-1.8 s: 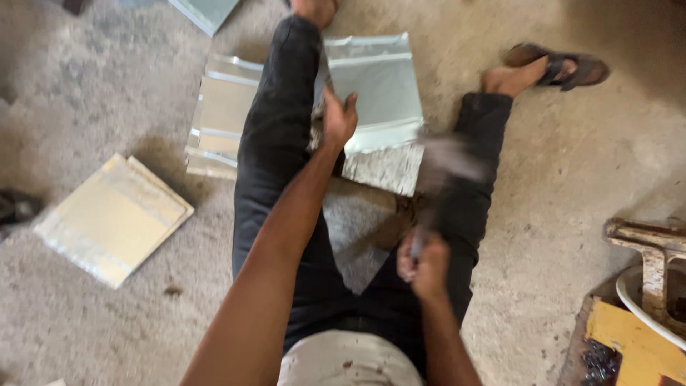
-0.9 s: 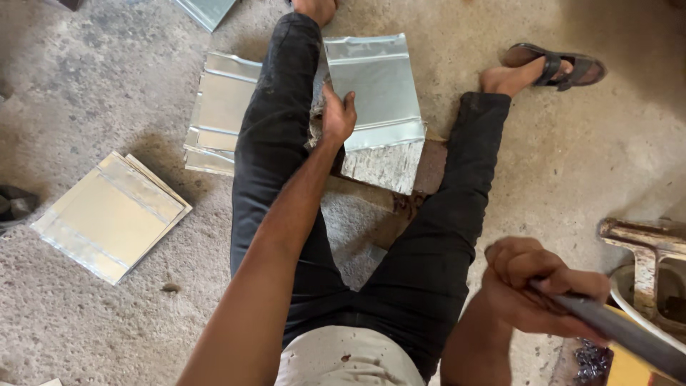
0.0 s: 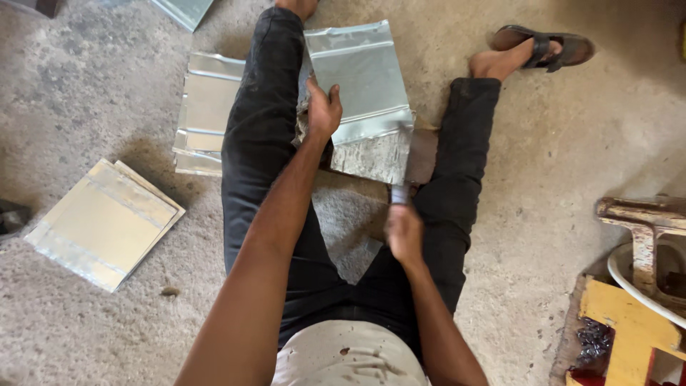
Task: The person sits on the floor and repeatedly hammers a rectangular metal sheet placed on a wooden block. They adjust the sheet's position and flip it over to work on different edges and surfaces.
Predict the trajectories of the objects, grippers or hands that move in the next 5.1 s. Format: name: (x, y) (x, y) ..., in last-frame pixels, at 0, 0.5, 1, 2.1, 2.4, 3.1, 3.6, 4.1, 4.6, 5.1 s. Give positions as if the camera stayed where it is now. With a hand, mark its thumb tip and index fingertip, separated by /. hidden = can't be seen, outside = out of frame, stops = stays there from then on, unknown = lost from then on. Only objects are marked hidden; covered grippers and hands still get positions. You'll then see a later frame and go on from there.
ribbed silver metal sheet: (358, 81) (357, 85) (358, 88) (351, 88) stops
ball-peen hammer: (401, 177) (622, 319) (583, 224) (403, 178) (626, 236) (603, 213) (430, 163) (441, 178) (434, 167) (462, 194)
left hand: (336, 87)/(320, 75) (335, 91)/(319, 76) (334, 94)/(320, 81) (327, 93)/(315, 83) (328, 96)/(315, 86) (326, 95)/(310, 83) stops
right hand: (408, 210)/(398, 217) (566, 301)/(540, 258) (567, 260)/(513, 244) (401, 206)/(394, 214) (598, 255)/(558, 233) (571, 236)/(537, 229) (432, 199)/(418, 209) (426, 207)/(413, 215) (425, 199)/(414, 210) (439, 225)/(420, 219)

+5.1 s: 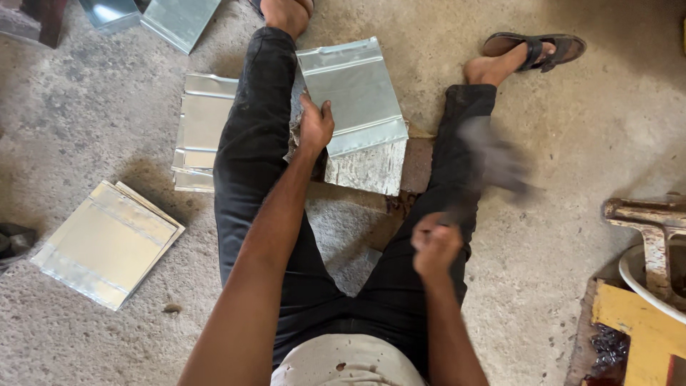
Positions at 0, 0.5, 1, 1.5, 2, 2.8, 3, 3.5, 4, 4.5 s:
ribbed silver metal sheet: (352, 95) (353, 95) (352, 93) (352, 89) (348, 78) (336, 110) (323, 96) (354, 131) (344, 131) (334, 88)
ball-peen hammer: (466, 198) (490, 205) (509, 189) (395, 168) (382, 185) (401, 181) (404, 183) (411, 188) (400, 184) (402, 186)
left hand: (327, 102)/(314, 92) (330, 102)/(315, 91) (328, 100)/(313, 88) (329, 96)/(314, 83) (322, 87)/(306, 71) (299, 134)/(287, 122) (265, 95)/(245, 74) (317, 167)/(302, 141) (320, 117)/(295, 103) (306, 108)/(296, 110)
right hand: (444, 230)/(426, 225) (447, 243)/(426, 235) (469, 252)/(442, 241) (401, 225)/(388, 233) (396, 222)/(383, 232) (402, 202)/(387, 215) (398, 197)/(388, 209) (398, 207)/(395, 213) (374, 212)/(381, 213) (376, 222)/(383, 228)

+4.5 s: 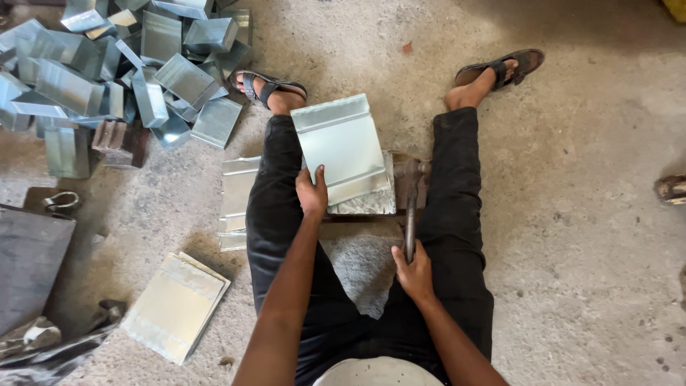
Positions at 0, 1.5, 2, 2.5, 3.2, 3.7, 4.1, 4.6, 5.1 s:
ribbed silver metal sheet: (340, 148) (349, 149) (349, 148) (350, 152) (354, 157) (353, 159) (356, 162) stops
ball-peen hammer: (411, 212) (503, 252) (406, 200) (375, 220) (396, 233) (549, 327) (556, 227) (418, 203) (419, 217)
left hand: (320, 167)/(315, 171) (334, 153)/(319, 147) (333, 155)/(320, 149) (333, 156)/(321, 152) (333, 159)/(319, 155) (334, 162)/(324, 159) (337, 165)/(325, 161) (334, 166)/(325, 163) (338, 167)/(328, 167)
right hand: (393, 249)/(402, 254) (456, 265)/(432, 256) (412, 241)/(407, 255) (390, 246)/(391, 256) (402, 261)/(401, 275) (478, 277)/(472, 255) (508, 268)/(481, 260) (431, 239)/(423, 253) (416, 243)/(415, 250)

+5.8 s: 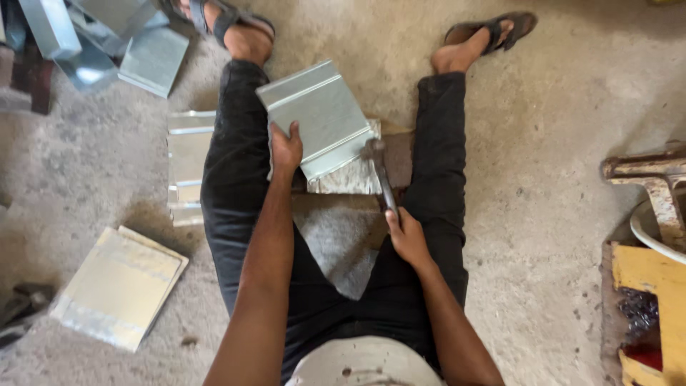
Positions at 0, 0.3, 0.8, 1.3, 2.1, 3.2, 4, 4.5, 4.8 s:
ribbed silver metal sheet: (316, 119) (320, 125) (315, 117) (315, 122) (317, 113) (324, 113) (329, 113) stops
ball-peen hammer: (384, 182) (523, 169) (444, 144) (416, 168) (462, 141) (377, 184) (423, 161) (371, 190) (593, 239)
left hand: (295, 126)/(277, 117) (298, 127)/(281, 122) (295, 130)/(281, 126) (294, 122)/(277, 117) (304, 122)/(283, 115) (310, 120)/(294, 115) (312, 122)/(288, 111) stops
right hand: (399, 211)/(394, 220) (488, 222)/(465, 219) (443, 192)/(433, 206) (419, 194)/(413, 206) (460, 196)/(447, 205) (393, 214)/(393, 223) (424, 216)/(415, 222) (381, 226)/(382, 236) (532, 254)/(496, 232)

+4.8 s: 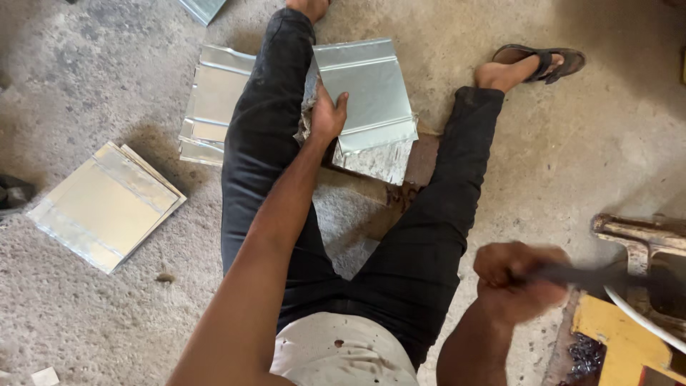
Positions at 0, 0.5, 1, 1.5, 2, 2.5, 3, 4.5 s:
ribbed silver metal sheet: (364, 94) (363, 92) (364, 92) (367, 97) (370, 93) (370, 95) (369, 99) (347, 89)
ball-peen hammer: (606, 281) (430, 168) (389, 181) (536, 274) (599, 299) (472, 172) (375, 184) (400, 168)
left hand: (345, 95)/(321, 75) (346, 94)/(322, 72) (344, 97)/(324, 79) (347, 97)/(326, 80) (348, 94)/(332, 79) (347, 95)/(334, 85) (346, 91)/(327, 76) (331, 91)/(308, 74)
right hand: (547, 281)/(513, 254) (432, 221)/(420, 229) (398, 217)/(393, 228) (455, 256)/(443, 243) (537, 292)/(504, 266) (463, 234)/(439, 235) (385, 229)/(380, 242) (402, 204)/(392, 216)

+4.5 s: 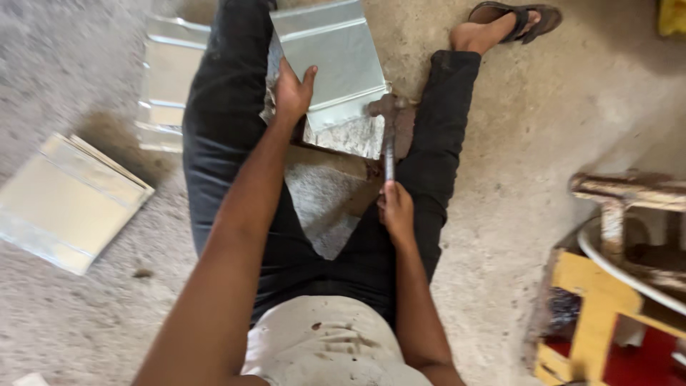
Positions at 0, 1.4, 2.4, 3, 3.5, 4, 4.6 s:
ribbed silver metal sheet: (332, 64) (313, 112) (314, 114) (309, 122) (309, 120) (309, 114) (305, 108)
ball-peen hammer: (389, 145) (402, 164) (382, 156) (401, 147) (390, 131) (397, 119) (389, 136)
left hand: (315, 66)/(290, 49) (304, 160)/(323, 144) (287, 95)/(246, 64) (289, 105)/(242, 86) (289, 101)/(243, 83) (286, 96)/(241, 76) (284, 88)/(238, 70)
right hand: (392, 182)/(382, 194) (399, 179)/(385, 190) (381, 155)/(372, 165) (405, 148)/(391, 165) (388, 130)/(383, 144) (399, 124)/(389, 143) (387, 136)/(385, 146)

